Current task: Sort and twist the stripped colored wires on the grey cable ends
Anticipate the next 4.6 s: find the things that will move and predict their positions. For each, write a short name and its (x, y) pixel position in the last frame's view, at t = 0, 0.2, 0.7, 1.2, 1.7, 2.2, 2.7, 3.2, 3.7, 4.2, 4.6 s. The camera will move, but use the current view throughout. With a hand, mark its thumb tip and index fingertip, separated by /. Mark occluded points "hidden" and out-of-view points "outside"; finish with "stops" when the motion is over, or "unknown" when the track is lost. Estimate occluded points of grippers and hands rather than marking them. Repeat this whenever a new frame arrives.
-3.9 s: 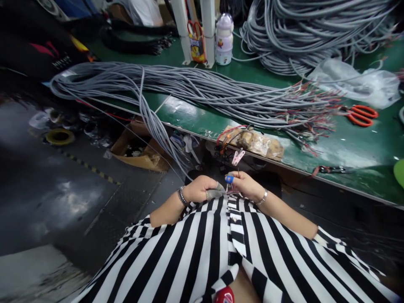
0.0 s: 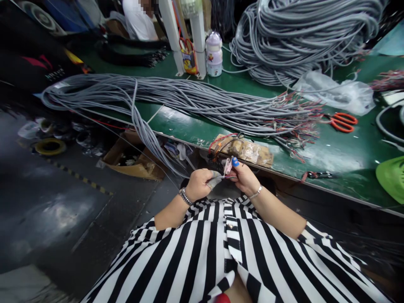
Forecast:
grey cable with stripped end: (218, 178) (219, 178) (212, 192) hidden hidden hidden hidden hidden hidden hidden hidden
grey cable with stripped end: hidden hidden hidden (205, 115) (215, 129) (209, 189) (208, 189) (209, 190) (201, 186) (209, 197) (208, 180)
left hand: (221, 180)/(220, 179) (222, 181)/(221, 179) (212, 193)/(213, 189) (207, 119)/(208, 109) (217, 134)/(213, 134) (215, 194)/(212, 201) (209, 194)/(206, 200) (212, 195)/(210, 198) (202, 182)/(205, 190) (208, 197)/(208, 204) (210, 184)/(211, 186)
right hand: (233, 158)/(229, 168) (234, 157)/(228, 168) (240, 161)/(234, 171) (232, 173)/(232, 180) (225, 180)/(227, 185) (226, 183)/(224, 183) (218, 186)/(217, 181) (216, 188)/(215, 190) (219, 186)/(219, 179) (223, 197)/(220, 200) (241, 173)/(235, 184)

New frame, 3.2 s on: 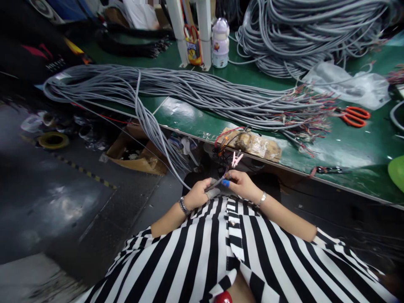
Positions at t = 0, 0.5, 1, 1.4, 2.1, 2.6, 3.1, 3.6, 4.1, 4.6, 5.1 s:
grey cable with stripped end: (215, 183) (207, 179) (216, 190) (216, 174) (223, 180) (216, 178) (219, 189) (222, 175) (224, 168) (224, 172) (216, 182)
left hand: (218, 189)/(216, 192) (209, 176)/(211, 183) (216, 190)/(215, 197) (218, 177)/(218, 179) (224, 182)/(224, 181) (218, 181)/(219, 182) (220, 189)/(218, 196) (224, 177)/(226, 175) (228, 170)/(228, 169) (228, 175)/(227, 175) (218, 186)/(219, 186)
right hand: (223, 182)/(222, 184) (226, 180)/(225, 173) (231, 190)/(228, 194) (249, 167)/(241, 178) (236, 174)/(233, 178) (242, 169)/(243, 173) (228, 187)/(229, 192) (248, 152)/(241, 165) (242, 148)/(238, 162) (247, 149)/(237, 163) (247, 152)/(239, 164)

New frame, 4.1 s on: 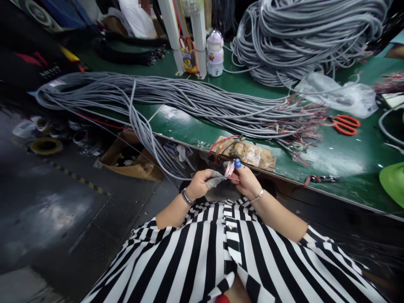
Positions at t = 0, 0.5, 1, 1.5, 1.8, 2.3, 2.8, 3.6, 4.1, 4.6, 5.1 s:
grey cable with stripped end: (218, 178) (219, 182) (211, 193) hidden hidden hidden hidden hidden hidden hidden hidden
grey cable with stripped end: hidden hidden hidden hidden (213, 120) (219, 152) (214, 191) (214, 195) (214, 194) (215, 190) (204, 196)
left hand: (222, 180)/(222, 179) (222, 186)/(222, 185) (212, 197)/(214, 197) (210, 171)/(212, 164) (216, 127)/(218, 119) (222, 154)/(218, 152) (218, 194)/(219, 198) (215, 200)/(213, 204) (216, 200)/(214, 195) (215, 191)/(215, 190) (205, 196)/(204, 199)
right hand: (236, 158)/(232, 171) (240, 159)/(232, 172) (242, 162)/(234, 173) (241, 166)/(233, 177) (236, 171)/(231, 181) (226, 184)/(224, 187) (225, 191)/(225, 190) (232, 185)/(229, 187) (229, 186)/(229, 188) (227, 196)/(229, 200) (219, 197)/(210, 183)

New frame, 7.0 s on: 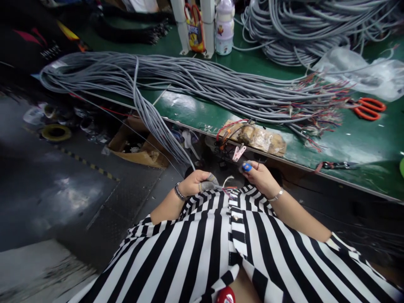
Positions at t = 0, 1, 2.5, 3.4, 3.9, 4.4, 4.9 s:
grey cable with stripped end: (216, 186) (221, 166) (219, 177) (227, 163) (221, 174) hidden hidden
left hand: (216, 187)/(216, 189) (222, 168)/(224, 169) (221, 179)/(222, 179) (231, 164)/(229, 166) (224, 176)/(224, 177) (220, 155)/(223, 152) (229, 103)/(230, 97)
right hand: (241, 166)/(243, 173) (250, 145)/(241, 159) (243, 154)/(237, 167) (245, 142)/(236, 154) (250, 145)/(237, 157) (241, 159)/(242, 164) (237, 171)/(232, 181)

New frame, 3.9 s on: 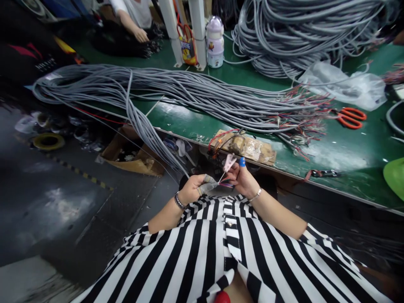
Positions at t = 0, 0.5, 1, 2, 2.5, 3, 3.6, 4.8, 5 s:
grey cable with stripped end: hidden hidden (219, 107) (213, 67) (227, 124) (211, 120) (198, 186) (205, 186) (194, 181)
left hand: (215, 187)/(216, 187) (212, 165)/(214, 161) (220, 113)/(221, 108) (228, 76)/(231, 77) (221, 128)/(228, 126) (220, 131)/(221, 124) (199, 184)/(200, 190) (204, 187)/(205, 191) (193, 182)/(198, 187)
right hand: (241, 155)/(229, 166) (232, 169)/(234, 173) (228, 182)/(224, 191) (217, 186)/(220, 191) (220, 187)/(224, 191) (222, 187)/(225, 190) (219, 188)/(216, 183) (212, 189)/(211, 183) (222, 184)/(223, 186)

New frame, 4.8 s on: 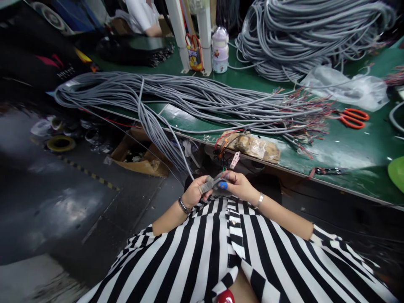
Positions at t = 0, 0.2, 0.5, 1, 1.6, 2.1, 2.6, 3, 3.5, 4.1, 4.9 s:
grey cable with stripped end: (213, 182) (202, 177) (208, 181) (222, 188) (219, 172) (223, 168) (225, 172) (220, 186) (222, 172) (225, 172) (216, 185)
left hand: (212, 182)/(212, 187) (202, 178)/(206, 183) (208, 180)/(212, 186) (222, 190)/(223, 193) (221, 175)/(224, 172) (226, 171)/(228, 169) (228, 176)/(230, 174) (224, 189)/(226, 186) (225, 175)/(228, 172) (227, 175)/(231, 173) (219, 189)/(221, 186)
right hand: (220, 184)/(218, 179) (229, 180)/(230, 183) (222, 190)/(223, 170) (230, 185)/(231, 187) (238, 160)/(235, 168) (241, 151)/(238, 164) (244, 150)/(234, 162) (246, 153)/(241, 166) (239, 153)/(235, 164) (243, 150)/(233, 163) (248, 155)/(239, 167)

